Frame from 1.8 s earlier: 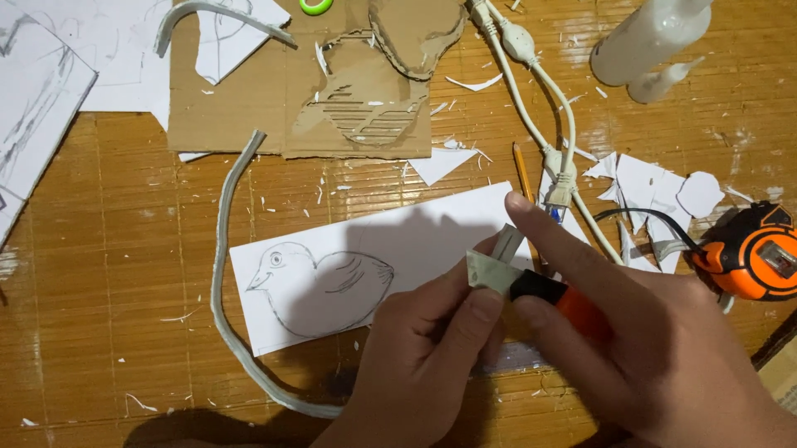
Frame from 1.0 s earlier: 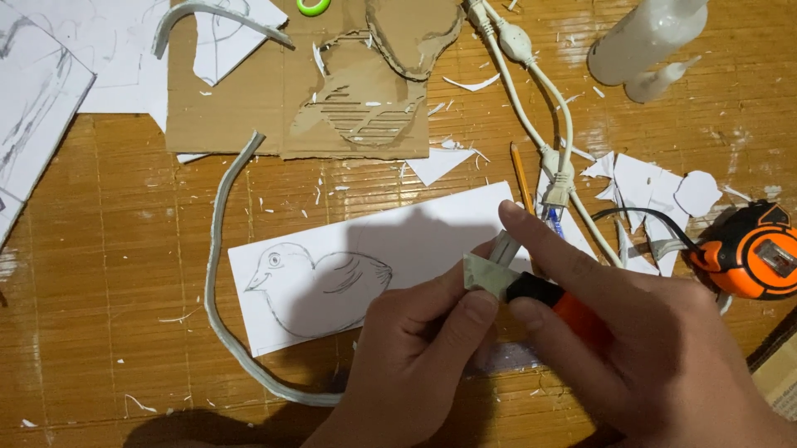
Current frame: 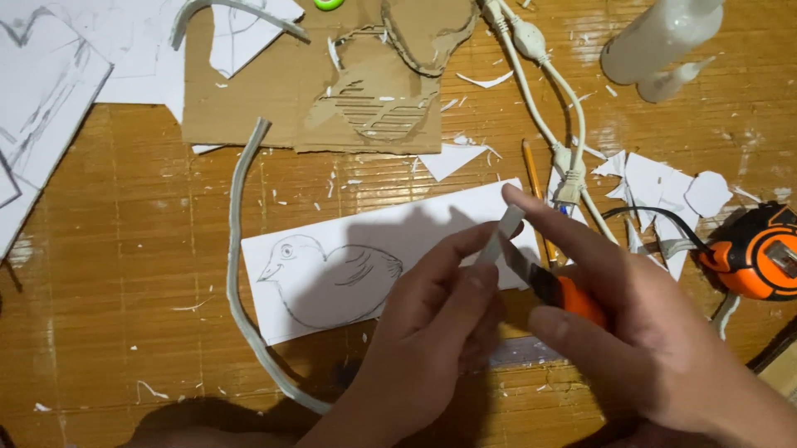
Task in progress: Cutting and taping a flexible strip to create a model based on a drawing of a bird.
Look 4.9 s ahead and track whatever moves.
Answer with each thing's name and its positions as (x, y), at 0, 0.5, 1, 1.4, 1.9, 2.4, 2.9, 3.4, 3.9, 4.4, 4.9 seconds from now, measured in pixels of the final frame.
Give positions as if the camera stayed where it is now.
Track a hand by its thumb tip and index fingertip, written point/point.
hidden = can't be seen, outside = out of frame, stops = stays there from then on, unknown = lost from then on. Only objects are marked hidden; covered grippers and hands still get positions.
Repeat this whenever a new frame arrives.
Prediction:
long grey flexible strip: (301, 397) (311, 392) (317, 390) (326, 363) (336, 363) (333, 376) (336, 373) (334, 369) (327, 371) (310, 382) (283, 424)
orange and black utility knife: (558, 291) (610, 267) (618, 293) (625, 301) (647, 302) (637, 306) (624, 301) (639, 296) (664, 267) stops
left hand: (486, 276)/(520, 237) (528, 314)/(543, 283) (556, 367)/(555, 353) (571, 387)/(592, 359) (572, 405)/(554, 382) (554, 382)/(567, 359) (547, 368)/(562, 347) (532, 341)/(555, 333) (532, 341)/(550, 340) (515, 309)/(533, 359) (525, 313)/(533, 314)
right hand: (535, 319)/(499, 203) (560, 282)/(540, 266) (594, 281)/(573, 300) (601, 285)/(573, 305) (622, 291)/(577, 321) (633, 276)/(585, 338) (592, 316)/(566, 291) (622, 254)/(588, 297) (585, 303)/(597, 278) (604, 299)/(594, 290) (550, 301)/(571, 200)

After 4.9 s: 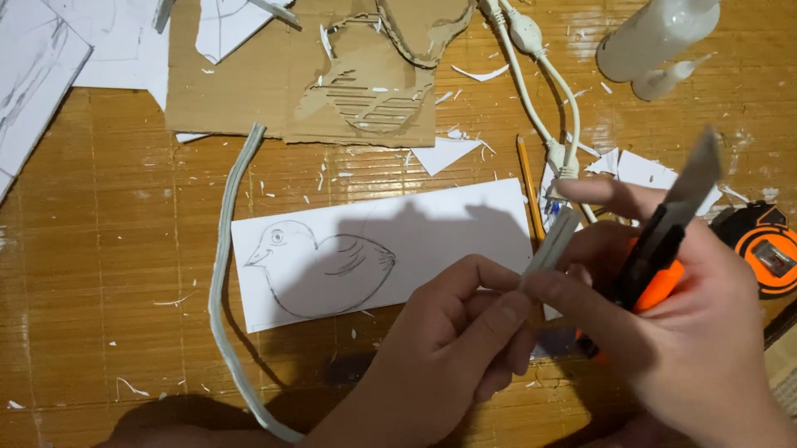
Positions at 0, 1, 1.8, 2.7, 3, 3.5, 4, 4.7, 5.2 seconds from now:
orange and black utility knife: (653, 259) (662, 245) (608, 305) (582, 331) (575, 325) (585, 325) (580, 318) (586, 321) (587, 323)
left hand: (519, 308)/(526, 309) (522, 313)/(538, 336) (503, 303)/(523, 282) (511, 347)/(545, 263) (510, 342)/(543, 232) (526, 339)/(554, 218) (528, 340)/(538, 203) (527, 351)/(554, 228) (527, 353)/(554, 232)
right hand: (543, 297)/(565, 195) (572, 277)/(574, 181) (588, 329)/(561, 297) (567, 352)/(539, 316) (561, 349)/(531, 314) (570, 350)/(539, 298) (569, 342)/(540, 290) (580, 347)/(543, 296) (575, 350)/(545, 296)

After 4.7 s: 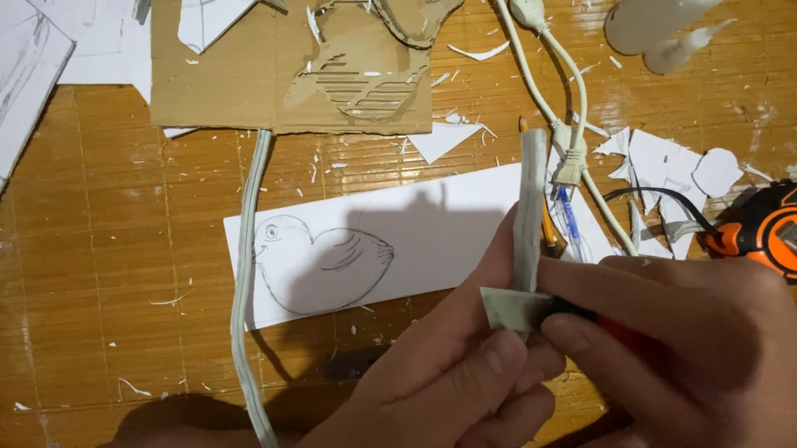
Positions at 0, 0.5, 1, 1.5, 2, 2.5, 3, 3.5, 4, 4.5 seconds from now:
long grey flexible strip: (261, 423) (261, 424) (260, 421) (255, 419) (260, 415) (276, 418) (281, 420) (282, 419) (291, 421) (292, 423)
orange and black utility knife: (588, 319) (588, 320) (586, 323) (581, 326) (581, 332) (574, 329) (568, 323) (571, 328) (566, 323) (564, 327)
left hand: (519, 354)/(551, 221) (520, 355)/(552, 225) (517, 354)/(550, 232) (519, 350)/(541, 235) (521, 355)/(536, 242) (522, 346)/(539, 227) (516, 341)/(533, 237) (517, 344)/(535, 239) (510, 343)/(531, 242) (520, 347)/(535, 233)
right hand: (581, 345)/(542, 292) (576, 348)/(543, 292) (576, 352)/(554, 299) (566, 352)/(545, 312) (562, 354)/(548, 314) (550, 358)/(538, 320) (552, 352)/(530, 321) (544, 366)/(530, 324) (536, 361)/(524, 314) (540, 351)/(524, 320)

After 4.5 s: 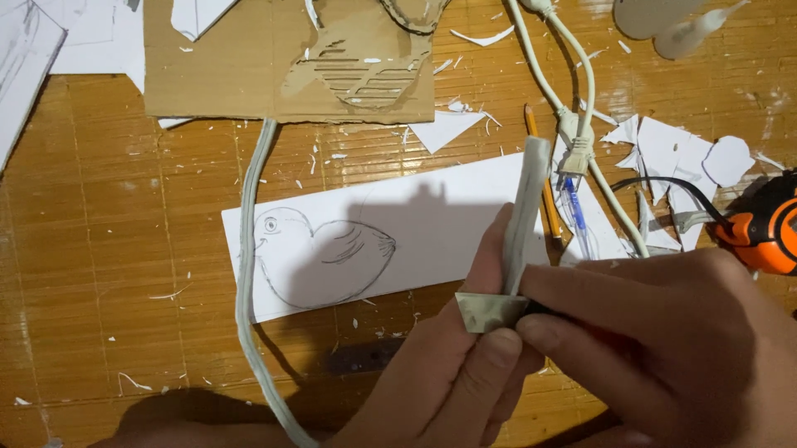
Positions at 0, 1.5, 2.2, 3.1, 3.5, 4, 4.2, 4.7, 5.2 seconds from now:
long grey flexible strip: (288, 421) (314, 414) (312, 412) (293, 392) (281, 376) (269, 378) (256, 376) (269, 344) (278, 338)
orange and black utility knife: (568, 321) (561, 312) (560, 311) (589, 264) (528, 290) (532, 247) (524, 253) (573, 270) (477, 190)
left hand: (520, 343)/(538, 224) (504, 330)/(518, 230) (502, 330)/(519, 234) (516, 307)/(517, 339) (466, 252)/(497, 222) (482, 272)/(494, 290) (476, 270)/(484, 285) (437, 210)/(481, 207) (417, 198)/(448, 199)
right hand: (542, 346)/(526, 314) (532, 338)/(514, 302) (532, 341)/(514, 308) (545, 282)/(518, 236) (500, 323)/(484, 226) (517, 265)/(489, 241) (516, 267)/(495, 240) (573, 221)/(514, 185) (468, 228)/(454, 156)

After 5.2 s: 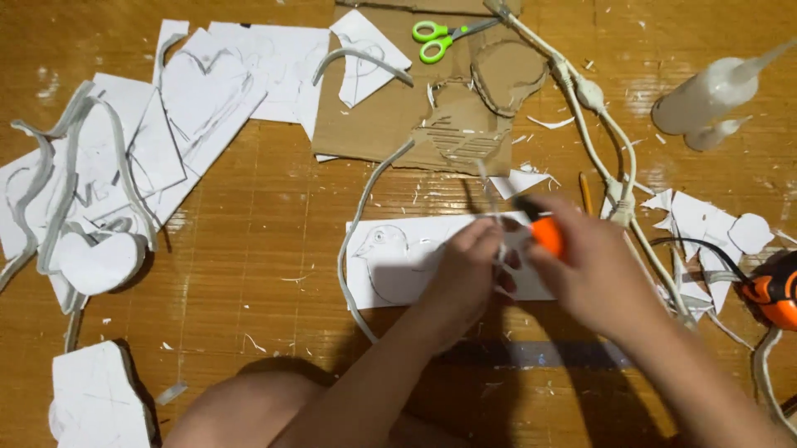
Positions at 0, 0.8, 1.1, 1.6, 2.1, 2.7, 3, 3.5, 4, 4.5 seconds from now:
long grey flexible strip: (369, 333) (343, 343) (331, 333) (337, 334) (333, 326) (332, 329) (326, 329) (333, 324) (333, 323) (338, 321)
orange and black utility knife: (544, 231) (500, 247) (496, 262) (505, 229) (501, 240) (506, 237) (509, 249) (505, 252) (534, 234) (522, 236)
left hand: (494, 234)/(516, 238) (474, 269)/(478, 275) (466, 240)/(472, 259) (481, 241)/(489, 242) (463, 242)/(469, 271) (466, 239)/(479, 244) (466, 250)/(474, 255) (467, 249)/(471, 257) (468, 240)/(486, 243) (477, 242)/(483, 255)
right hand: (535, 260)/(527, 204) (503, 281)/(484, 228) (496, 292)/(471, 243) (512, 227)/(484, 226) (487, 244)/(475, 225) (490, 242)/(478, 218) (490, 257)/(484, 245) (505, 276)/(494, 247) (532, 255)/(512, 220) (496, 240)/(492, 219)

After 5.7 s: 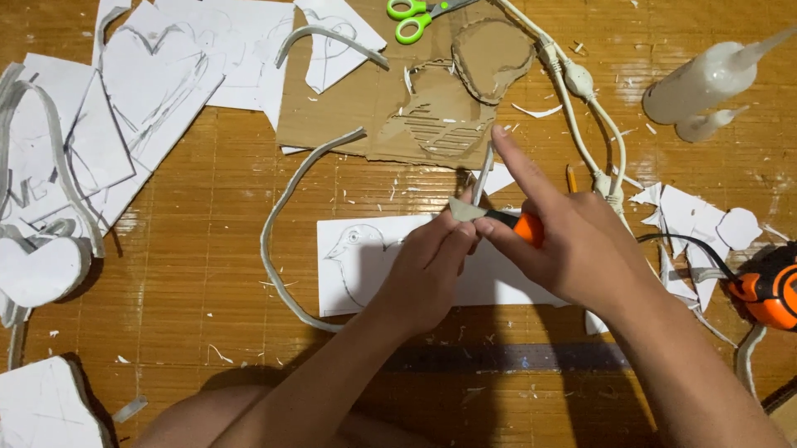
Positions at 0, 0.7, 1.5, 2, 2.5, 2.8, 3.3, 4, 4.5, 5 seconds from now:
orange and black utility knife: (516, 224) (516, 221) (517, 220) (519, 219) (519, 220) (522, 219) (579, 228) (576, 222) stops
left hand: (466, 231)/(482, 228) (468, 227)/(470, 252) (469, 226)/(466, 248) (469, 228)/(465, 245) (469, 228)/(463, 244) (472, 227)/(462, 245) (479, 224)/(490, 270) (499, 252)/(502, 305) (493, 250)/(500, 301) (501, 250)/(510, 306)
right hand: (481, 231)/(501, 127) (481, 228)/(500, 131) (483, 226)/(501, 131) (485, 226)/(501, 133) (484, 225)/(501, 133) (487, 224)/(499, 134) (523, 198)/(511, 179) (528, 217)/(528, 222) (524, 219)/(524, 227) (527, 221)/(513, 215)

